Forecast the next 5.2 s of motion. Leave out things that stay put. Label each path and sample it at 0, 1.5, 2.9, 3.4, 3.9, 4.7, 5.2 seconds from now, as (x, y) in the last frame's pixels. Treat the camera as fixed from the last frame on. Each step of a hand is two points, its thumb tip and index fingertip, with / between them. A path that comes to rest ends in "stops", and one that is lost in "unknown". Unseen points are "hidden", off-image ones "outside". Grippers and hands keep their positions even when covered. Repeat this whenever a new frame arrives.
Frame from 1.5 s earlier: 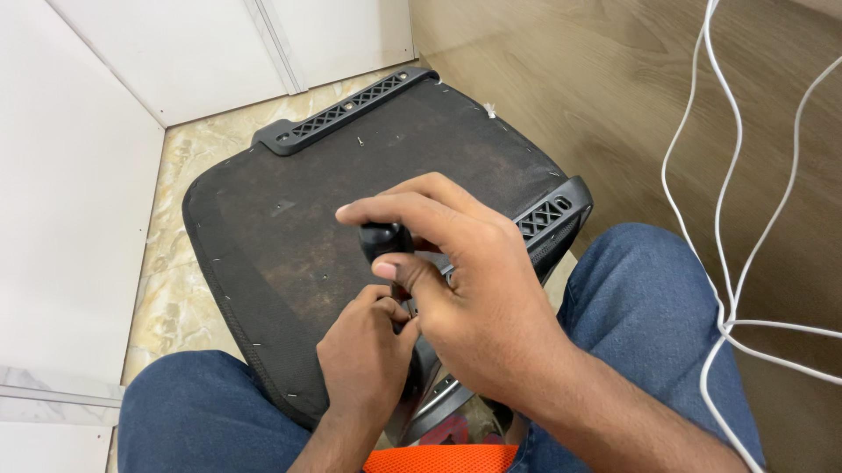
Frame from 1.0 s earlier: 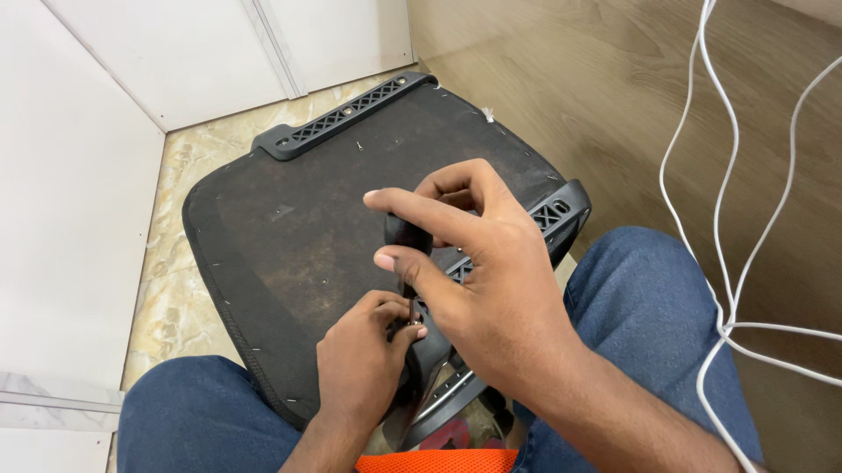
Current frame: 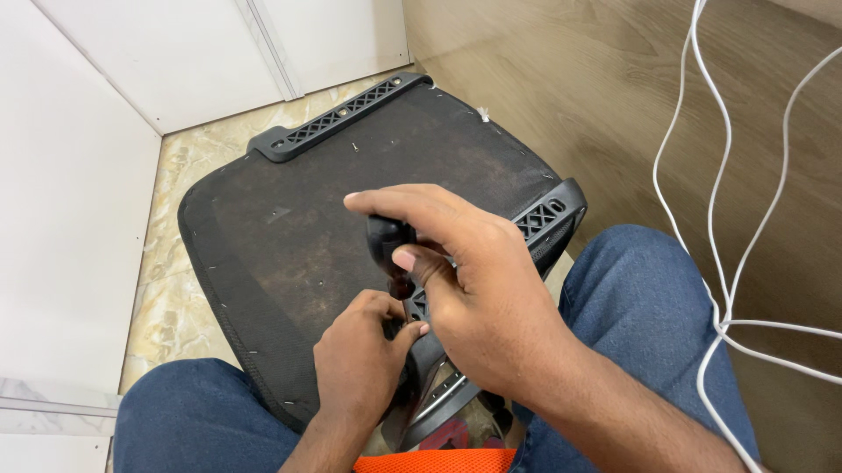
right hand: (402, 252)/(350, 201) (414, 246)/(373, 206) (377, 263)/(356, 214) (363, 266)/(355, 198) (404, 248)/(352, 196) (370, 265)/(387, 203) (359, 269)/(383, 202)

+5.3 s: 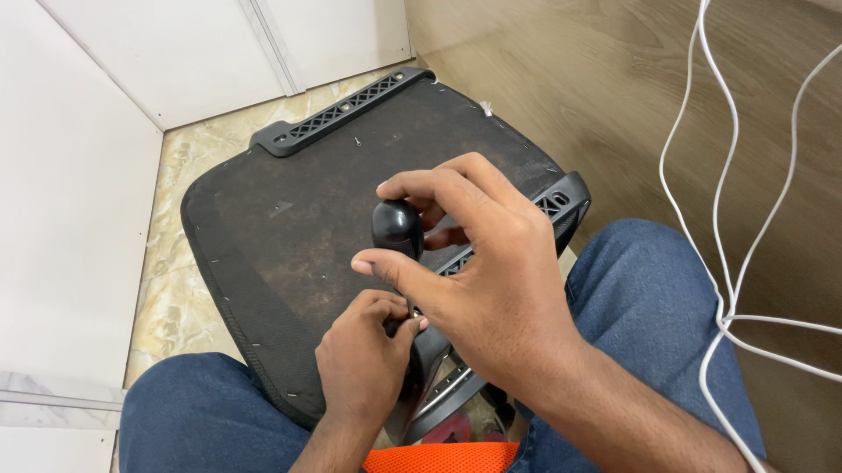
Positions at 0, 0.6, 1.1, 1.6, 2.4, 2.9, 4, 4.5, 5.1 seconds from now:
black-handled screwdriver: (399, 236) (398, 240) (394, 237) (380, 240) (384, 247) (383, 255) (411, 229) (418, 239) (413, 231)
left hand: (422, 319)/(406, 314) (422, 324)/(405, 314) (421, 322)/(404, 312) (417, 320)/(398, 314) (414, 309)/(404, 328) (443, 302)/(406, 305) (440, 319)/(419, 313) stops
right hand: (360, 264)/(384, 197) (362, 268)/(383, 200) (362, 267)/(376, 198) (363, 269)/(345, 197) (356, 274)/(349, 205) (348, 285)/(342, 221) (389, 244)/(383, 178) (423, 242)/(391, 190) (400, 253)/(379, 204)

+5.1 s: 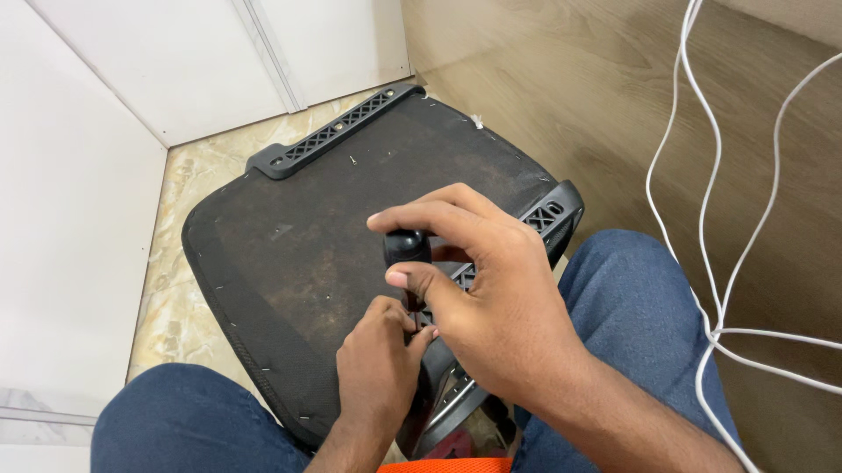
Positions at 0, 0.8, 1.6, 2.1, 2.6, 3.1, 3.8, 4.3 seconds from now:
black-handled screwdriver: (408, 255) (418, 241) (416, 217) (432, 232) (427, 221) (423, 231) stops
left hand: (435, 331)/(410, 330) (440, 346)/(424, 333) (440, 333)/(426, 326) (437, 334)/(419, 332) (440, 326)/(422, 320) (436, 329)/(424, 322) (433, 325)/(425, 308) (431, 320)/(422, 310)
right hand: (396, 276)/(375, 231) (414, 244)/(389, 191) (387, 231)/(384, 180) (444, 227)/(414, 187) (405, 234)/(404, 189) (417, 250)/(394, 201) (425, 243)/(406, 188) (401, 252)/(392, 196)

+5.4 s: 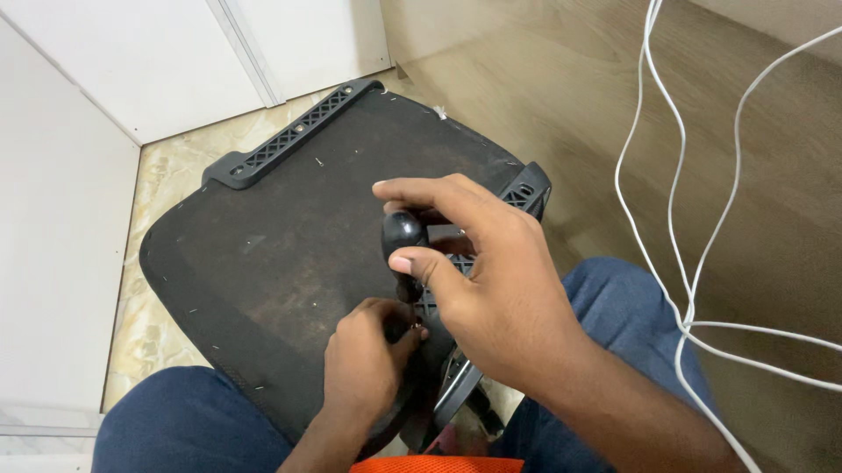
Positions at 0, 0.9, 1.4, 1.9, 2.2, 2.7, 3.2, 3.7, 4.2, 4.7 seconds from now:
black-handled screwdriver: (405, 248) (406, 250) (404, 243) (416, 248) (405, 247) (410, 240) (429, 229) (492, 216) (487, 236) (462, 238)
small silver screw: (417, 326) (414, 321) (414, 322) (414, 320) (415, 324) (412, 317) (408, 317) (408, 313) stops
left hand: (424, 331)/(408, 316) (418, 330)/(405, 319) (419, 329)/(403, 317) (420, 329)/(404, 325) (423, 331)/(407, 323) (420, 325)/(387, 299) (408, 323)/(399, 310) (405, 326)/(403, 311) (403, 318)/(401, 306) (400, 313)/(401, 303)
right hand: (397, 256)/(378, 195) (410, 253)/(377, 203) (382, 264)/(388, 212) (422, 249)/(378, 201) (391, 265)/(379, 207) (390, 260)/(394, 200) (418, 233)/(424, 183) (523, 192)/(530, 160) (514, 206)/(522, 178) (484, 225)/(473, 184)

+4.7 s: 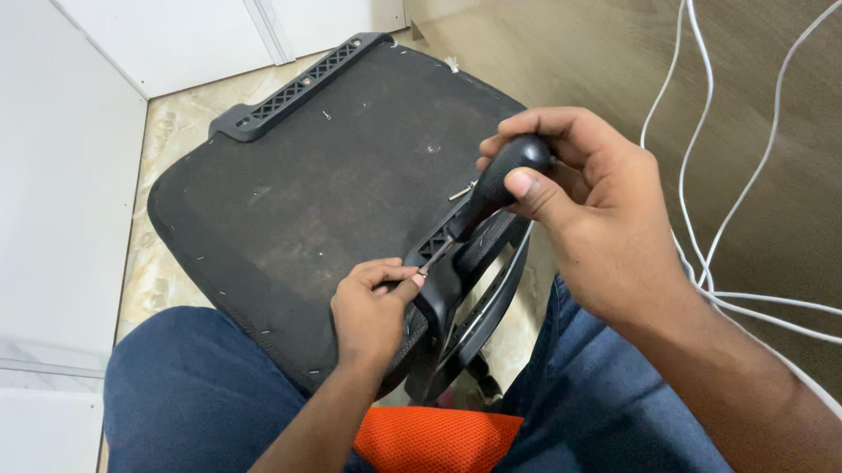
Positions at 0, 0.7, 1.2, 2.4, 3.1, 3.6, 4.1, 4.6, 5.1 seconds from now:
black-handled screwdriver: (488, 192) (391, 211) (399, 208) (425, 202) (428, 202) (424, 199) (420, 190) (430, 191) (423, 201)
left hand: (415, 277)/(415, 268) (420, 280)/(411, 273) (429, 282)/(413, 284) (430, 282)/(416, 270) (431, 282)/(412, 275) (435, 284)/(421, 269) stops
right hand: (513, 178)/(502, 134) (370, 244)/(356, 181) (393, 234)/(359, 184) (432, 208)/(394, 147) (436, 207)/(393, 148) (426, 204)/(387, 155) (395, 214)/(387, 151) (428, 198)/(402, 136) (437, 209)/(389, 153)

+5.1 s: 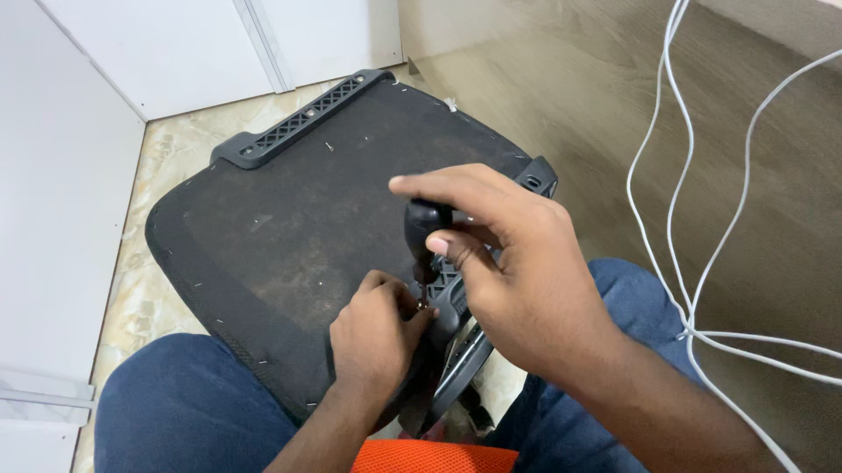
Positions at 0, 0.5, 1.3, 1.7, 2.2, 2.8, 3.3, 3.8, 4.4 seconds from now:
black-handled screwdriver: (425, 236) (444, 224) (386, 263) (396, 238) (405, 242) (431, 225) (434, 226) (423, 228) (420, 228)
left hand: (430, 316)/(411, 310) (423, 312)/(420, 304) (422, 311)/(402, 318) (425, 311)/(407, 311) (422, 312)/(423, 293) (426, 311)/(417, 298) (429, 310)/(417, 310) (430, 309)/(423, 299) (428, 312)/(419, 303)
right hand: (438, 244)/(396, 192) (426, 235)/(435, 182) (362, 301)/(357, 232) (400, 260)/(363, 196) (380, 268)/(375, 210) (442, 229)/(415, 171) (438, 240)/(410, 173) (403, 252)/(391, 193) (395, 260)/(385, 192)

